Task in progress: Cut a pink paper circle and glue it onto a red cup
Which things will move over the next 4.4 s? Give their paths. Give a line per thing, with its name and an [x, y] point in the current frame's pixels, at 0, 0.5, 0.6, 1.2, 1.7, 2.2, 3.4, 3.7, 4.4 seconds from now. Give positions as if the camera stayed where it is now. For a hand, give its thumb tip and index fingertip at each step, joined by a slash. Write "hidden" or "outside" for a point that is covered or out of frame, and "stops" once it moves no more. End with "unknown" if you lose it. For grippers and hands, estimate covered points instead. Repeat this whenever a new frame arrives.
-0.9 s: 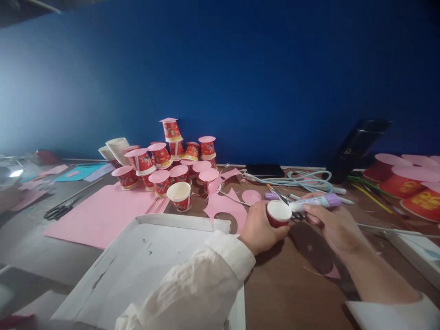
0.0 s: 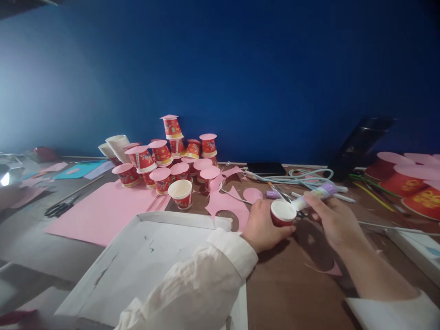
purple and white glue pen: hidden [316, 198] [316, 198] [318, 197] [315, 197] [309, 196] [307, 201] [305, 201] [319, 196]
left hand: [296, 230]/[281, 209] [297, 230]/[282, 209] [296, 230]/[282, 208] [296, 229]/[286, 216] [296, 230]/[286, 216] [296, 230]/[286, 212] [295, 231]/[288, 213] [295, 231]/[281, 210] [291, 231]/[283, 205]

